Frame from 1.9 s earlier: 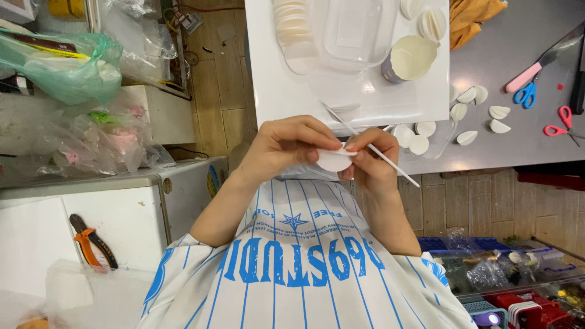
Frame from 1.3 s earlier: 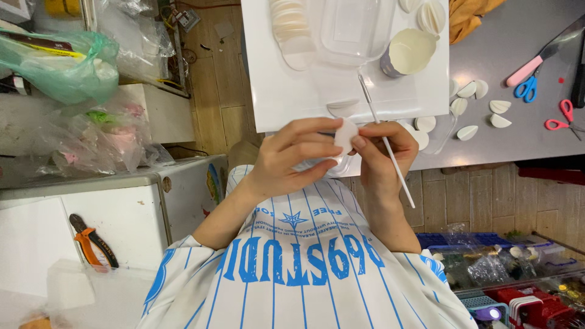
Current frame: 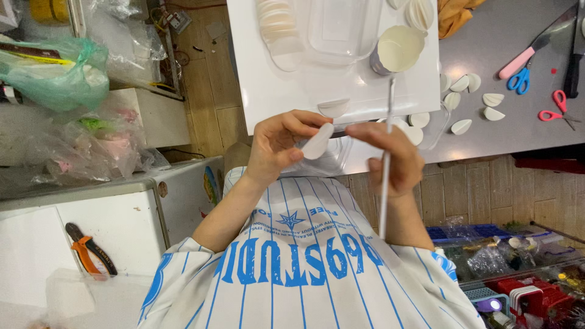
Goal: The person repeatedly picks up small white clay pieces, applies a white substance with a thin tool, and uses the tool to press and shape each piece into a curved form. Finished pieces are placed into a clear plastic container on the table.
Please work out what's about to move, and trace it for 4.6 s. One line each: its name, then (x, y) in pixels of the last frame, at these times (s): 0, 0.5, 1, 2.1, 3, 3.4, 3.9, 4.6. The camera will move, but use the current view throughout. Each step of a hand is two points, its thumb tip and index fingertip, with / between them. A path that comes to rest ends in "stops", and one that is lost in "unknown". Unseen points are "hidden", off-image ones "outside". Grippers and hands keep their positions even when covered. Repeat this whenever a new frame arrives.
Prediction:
thin white brush: (387, 157) (449, 32) (435, 169) (346, 122) (357, 148) (361, 150) (367, 140) (349, 137)
white layered folded piece: (317, 142) (295, 123) (317, 129) (283, 111) (325, 134) (327, 137) (323, 141) (325, 131)
left hand: (303, 153)/(312, 136) (276, 124)/(296, 112) (294, 127)/(316, 119) (264, 117)/(282, 98) (311, 146)/(320, 122) (314, 154)/(322, 127) (317, 140)/(317, 131) (308, 138)/(313, 131)
right hand: (369, 156)/(370, 134) (421, 31)/(424, 32) (413, 180)/(389, 155) (337, 122)/(338, 116) (335, 154)/(350, 153) (342, 152)/(359, 156) (336, 138)/(363, 150) (332, 139)/(338, 135)

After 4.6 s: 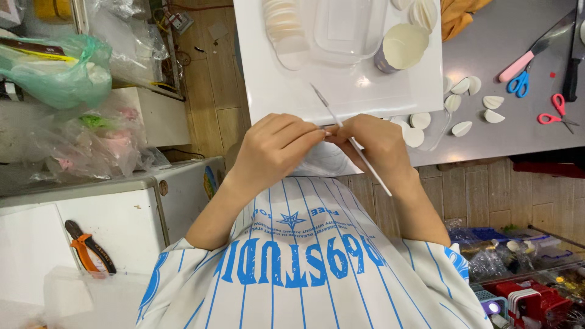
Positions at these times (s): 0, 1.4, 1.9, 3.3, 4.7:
thin white brush: (351, 139) (402, 158) (400, 164) (374, 142) (366, 129)
white layered folded piece: (326, 133) (309, 142) (309, 139) (341, 150) (328, 126)
thin white disc: (293, 55) (293, 55) (293, 55) hidden (323, 120)
left hand: (310, 141)/(315, 133) (301, 134)/(307, 125) (300, 132)/(304, 122) (293, 65)/(290, 46) (314, 119)/(311, 125)
right hand: (334, 141)/(340, 138) (409, 154)/(378, 144) (412, 173)/(373, 152) (347, 151)/(354, 141) (333, 128)/(341, 121)

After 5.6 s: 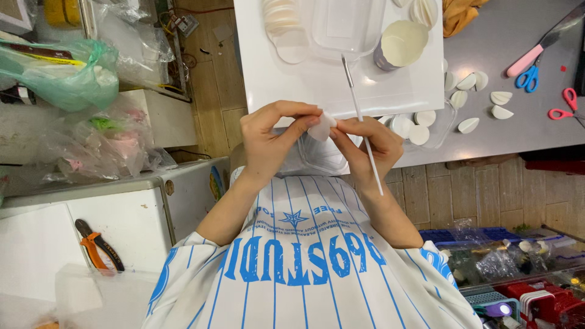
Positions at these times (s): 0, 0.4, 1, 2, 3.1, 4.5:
thin white brush: (362, 125) (361, 130) (363, 123) (361, 136) (368, 138) (357, 136)
white layered folded piece: (324, 129) (326, 132) (334, 135) (339, 156) (336, 149) (324, 148)
left hand: (314, 118)/(312, 108) (323, 140)/(324, 113) (334, 157)/(329, 120) (334, 166)/(331, 141) (327, 188)/(317, 126) (325, 172)/(317, 130)
right hand: (333, 129)/(342, 122) (324, 143)/(337, 130) (337, 130)/(343, 124) (344, 151)/(349, 142) (340, 166)/(361, 153) (331, 156)/(351, 143)

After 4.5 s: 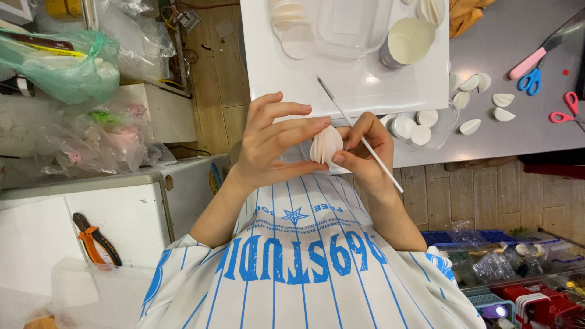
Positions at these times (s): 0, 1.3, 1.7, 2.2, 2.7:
thin white brush: (360, 134) (359, 141) (365, 140) (452, 86) (459, 98)
white layered folded piece: (326, 146) (320, 147) (327, 142) (418, 74) (418, 74)
left hand: (327, 171)/(320, 128) (325, 166)/(314, 127) (329, 160)/(324, 121) (290, 64)/(278, 40) (292, 63)/(281, 29)
right hand: (334, 155)/(354, 142) (359, 177)/(352, 153) (333, 160)/(355, 151) (409, 81)/(433, 88) (421, 86)/(436, 97)

